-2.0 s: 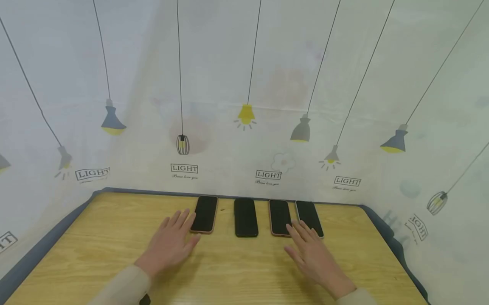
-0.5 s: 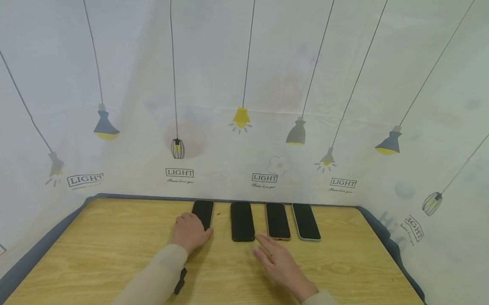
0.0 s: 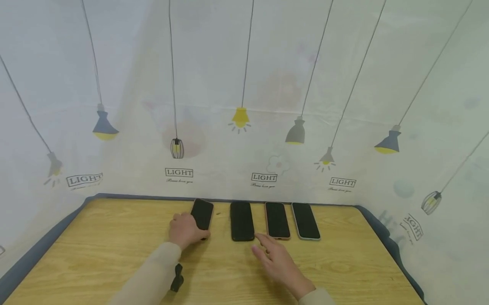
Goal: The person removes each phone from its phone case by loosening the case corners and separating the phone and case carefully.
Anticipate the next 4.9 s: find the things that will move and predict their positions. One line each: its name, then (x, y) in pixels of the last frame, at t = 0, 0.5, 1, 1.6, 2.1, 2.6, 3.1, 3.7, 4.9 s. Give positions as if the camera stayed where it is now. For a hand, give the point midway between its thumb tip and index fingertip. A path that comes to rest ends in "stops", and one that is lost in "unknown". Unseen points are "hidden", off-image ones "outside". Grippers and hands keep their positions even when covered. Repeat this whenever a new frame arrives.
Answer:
smartphone with silver edges: (201, 217) (203, 222) (205, 236) (225, 244) (233, 250) (236, 256) stops
pink phone case: (201, 218) (203, 223) (205, 237) (225, 245) (233, 251) (236, 257) stops
left hand: (201, 225) (195, 223) (197, 236) (214, 246) (224, 252) (231, 258) stops
right hand: (254, 234) (253, 230) (257, 222) (254, 224) (252, 230) stops

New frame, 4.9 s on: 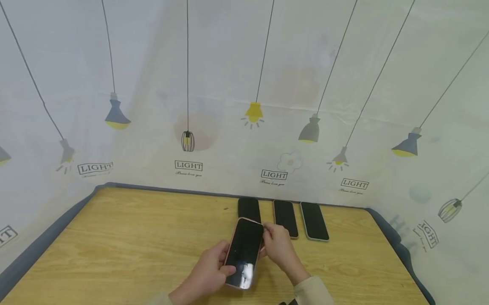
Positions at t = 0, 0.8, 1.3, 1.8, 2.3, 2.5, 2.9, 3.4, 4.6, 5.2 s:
smartphone with silver edges: (244, 252) (238, 240) (238, 237) stops
pink phone case: (244, 253) (238, 241) stops
left hand: (238, 256) (233, 246) stops
right hand: (259, 227) (248, 240) (243, 253) (244, 254) (244, 256) (244, 255) (245, 254) (245, 254) (251, 256) (249, 262)

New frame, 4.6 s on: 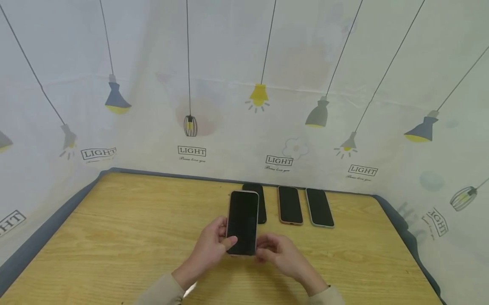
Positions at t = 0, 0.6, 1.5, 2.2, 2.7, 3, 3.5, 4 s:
smartphone with silver edges: (243, 223) (244, 224) (245, 224) (248, 222) (249, 223) (250, 224) (253, 227) (255, 234)
pink phone case: (243, 224) (243, 225) (244, 225) (230, 220) (227, 217) (224, 213) (219, 205) (218, 200)
left hand: (237, 230) (238, 231) (239, 230) (233, 226) (224, 221) (218, 217) (213, 210) (211, 205)
right hand: (255, 243) (253, 249) (249, 247) (255, 243) (255, 246) (256, 247) (258, 249) (260, 254)

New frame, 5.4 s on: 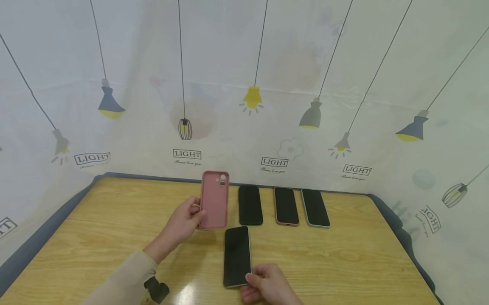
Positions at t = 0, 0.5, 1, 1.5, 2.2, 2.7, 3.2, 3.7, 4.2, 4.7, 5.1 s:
left hand: (208, 206) (208, 206) (207, 206) (207, 205) (203, 203) (202, 204) (201, 205) (210, 202) (234, 205) (245, 203) (248, 204)
right hand: (245, 274) (246, 279) (252, 267) (259, 243) (257, 232) (255, 232) (255, 232) (261, 232) (267, 230) (270, 224) (270, 218)

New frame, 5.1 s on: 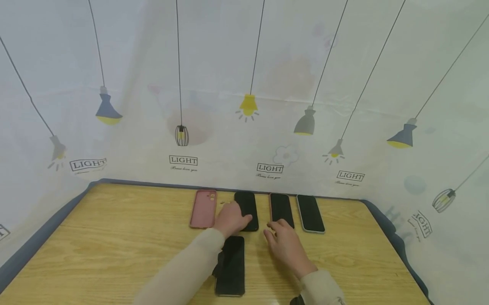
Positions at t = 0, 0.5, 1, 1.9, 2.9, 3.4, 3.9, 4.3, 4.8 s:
smartphone in black case: (247, 209) (248, 209) (248, 209) (245, 213) (242, 222) (244, 222) (243, 223) (245, 225) (245, 227)
left hand: (244, 209) (249, 216) (248, 215) (241, 216) (231, 230) (237, 229) (238, 231) (237, 234) (237, 235)
right hand: (266, 224) (268, 223) (269, 222) (269, 222) (258, 213) (256, 216) (256, 217) (257, 212) (259, 205)

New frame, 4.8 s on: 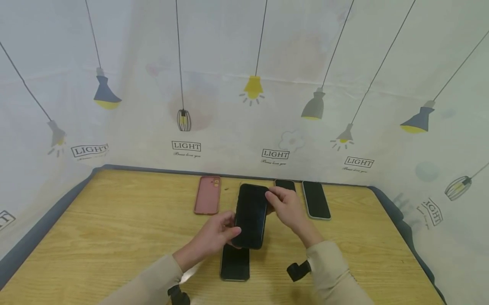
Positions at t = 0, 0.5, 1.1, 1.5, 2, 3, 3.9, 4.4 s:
smartphone in black case: (250, 216) (249, 216) (249, 216) (248, 218) (249, 218) (245, 209) stops
left hand: (242, 224) (242, 223) (240, 223) (240, 223) (239, 224) (235, 218) stops
right hand: (264, 194) (272, 196) (270, 197) (266, 192) (266, 191) (260, 195) (253, 225) (250, 228)

